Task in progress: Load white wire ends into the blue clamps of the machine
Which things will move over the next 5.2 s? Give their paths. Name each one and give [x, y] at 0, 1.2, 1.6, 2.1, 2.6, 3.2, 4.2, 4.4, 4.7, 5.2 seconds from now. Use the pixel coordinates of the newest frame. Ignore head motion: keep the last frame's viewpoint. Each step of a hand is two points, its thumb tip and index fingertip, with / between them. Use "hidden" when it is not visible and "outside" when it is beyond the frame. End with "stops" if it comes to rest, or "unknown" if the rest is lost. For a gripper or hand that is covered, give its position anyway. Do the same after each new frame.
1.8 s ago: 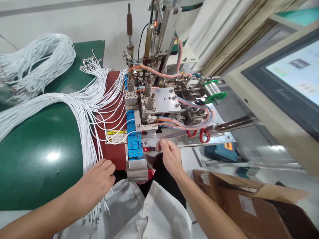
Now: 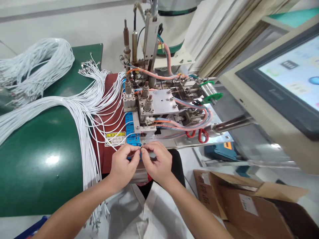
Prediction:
white wire: [137, 149] [138, 155] [135, 146] [136, 148] [136, 147] stops
left hand: [137, 151]/[139, 152] [139, 158]/[143, 161] [137, 148]/[136, 150] [138, 152]/[138, 152] [138, 150]/[137, 151] [137, 150]/[138, 153] [135, 149]/[136, 149] stops
right hand: [144, 149]/[142, 152] [144, 156]/[144, 158] [141, 151]/[143, 153] [142, 149]/[142, 149] [141, 148]/[141, 150] [141, 149]/[142, 151] [140, 150]/[140, 157] [143, 148]/[142, 149] [140, 147]/[140, 150] [141, 146]/[141, 148]

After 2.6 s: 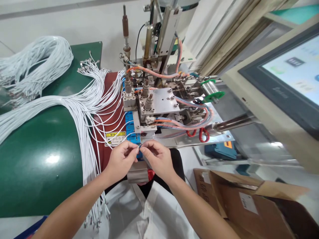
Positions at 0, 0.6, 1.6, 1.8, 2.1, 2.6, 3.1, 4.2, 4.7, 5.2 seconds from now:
white wire: [137, 147] [137, 148] [135, 146] [136, 147] [135, 145] [136, 146] [135, 147] [134, 147] [134, 145] [126, 136]
left hand: [138, 150]/[138, 151] [138, 151]/[139, 153] [136, 149]/[136, 149] [136, 150]/[137, 151] [136, 148]/[136, 149] [137, 149]/[137, 150] [132, 149]/[136, 148] [127, 148]/[132, 150] [127, 150]/[132, 148] [105, 189]/[105, 199]
right hand: [141, 148]/[142, 150] [141, 149]/[142, 151] [140, 150]/[141, 157] [143, 148]/[143, 149] [141, 147]/[140, 150] [142, 146]/[142, 148] [147, 146]/[145, 149] [143, 144]/[144, 150] [149, 139]/[150, 148] [163, 139]/[160, 151]

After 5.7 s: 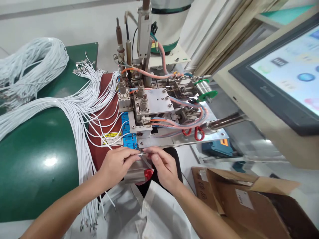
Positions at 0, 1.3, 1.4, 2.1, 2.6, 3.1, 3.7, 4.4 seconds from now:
white wire: [138, 155] [135, 150] [135, 151] [134, 148] [135, 148] [134, 148] [133, 150] [133, 147]
left hand: [137, 156]/[140, 155] [134, 151]/[138, 154] [134, 152]/[139, 155] [134, 150]/[137, 151] [134, 150]/[137, 150] [133, 150]/[136, 149] [132, 154]/[136, 155] [132, 150]/[135, 149]
right hand: [151, 153]/[144, 154] [141, 148]/[140, 153] [141, 149]/[140, 154] [140, 147]/[139, 151] [143, 145]/[142, 145] [140, 148]/[140, 150] [139, 150]/[140, 156] [140, 147]/[139, 151]

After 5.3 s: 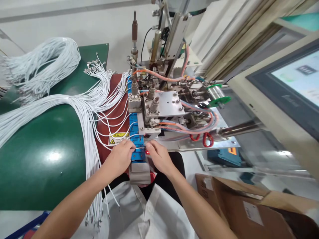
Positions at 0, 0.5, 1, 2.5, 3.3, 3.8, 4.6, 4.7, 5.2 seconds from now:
white wire: [138, 148] [138, 146] [130, 137] stops
right hand: [147, 144]/[149, 152] [153, 140]/[153, 149] [168, 141]/[163, 151] [153, 152]/[154, 158] [151, 152]/[152, 156] [151, 151]/[151, 155] [149, 150]/[150, 156] [149, 151]/[149, 156] [149, 151]/[148, 153]

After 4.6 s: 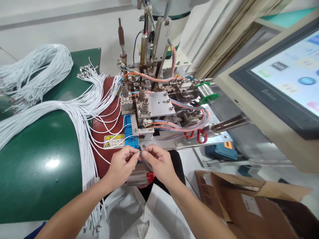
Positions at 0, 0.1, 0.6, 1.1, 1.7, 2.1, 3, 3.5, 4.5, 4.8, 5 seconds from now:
white wire: [137, 153] [137, 152] [137, 151] [133, 150] [133, 150] [133, 150] [125, 141] stops
bundle of white wires: [72, 111] [72, 111] [72, 111] [72, 111] [72, 111] [72, 111] [72, 111] [72, 111] [65, 111] stops
left hand: [138, 154]/[139, 156] [137, 153]/[138, 155] [138, 153]/[139, 151] [128, 150]/[132, 152] [128, 151]/[132, 152] [128, 151]/[131, 152] [124, 202]/[112, 200] [123, 185]/[124, 176] [76, 155]/[78, 149] [85, 156]/[83, 146] [89, 158]/[82, 146]
right hand: [143, 151]/[144, 157] [142, 152]/[143, 156] [143, 152]/[142, 154] [144, 149]/[143, 152] [142, 147]/[142, 153] [143, 143]/[147, 153] [157, 150]/[155, 161] [156, 152]/[156, 163] [90, 169]/[92, 165] [103, 161]/[100, 157] [109, 161]/[108, 152]

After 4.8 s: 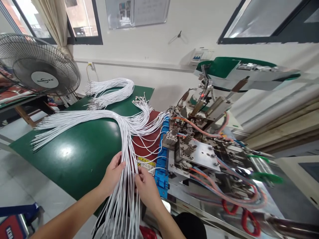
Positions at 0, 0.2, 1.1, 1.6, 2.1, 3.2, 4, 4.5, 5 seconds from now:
white wire: hidden [145, 175] [151, 209] [177, 195] [175, 188] [171, 184] [168, 182] [169, 186] [168, 181]
left hand: [125, 160]/[124, 152] [126, 164]/[124, 151] [145, 204]/[157, 204] [172, 195]/[180, 186] [176, 190]/[176, 199] [171, 187]/[170, 190] [166, 184]/[167, 188] [167, 188]/[168, 194] [168, 184]/[166, 186]
right hand: [136, 173]/[132, 168] [142, 177]/[140, 168] [156, 217]/[150, 223] [192, 199]/[183, 191] [184, 192]/[180, 192] [178, 187]/[176, 190] [175, 185]/[173, 188] [176, 188]/[175, 193] [174, 186]/[172, 189]

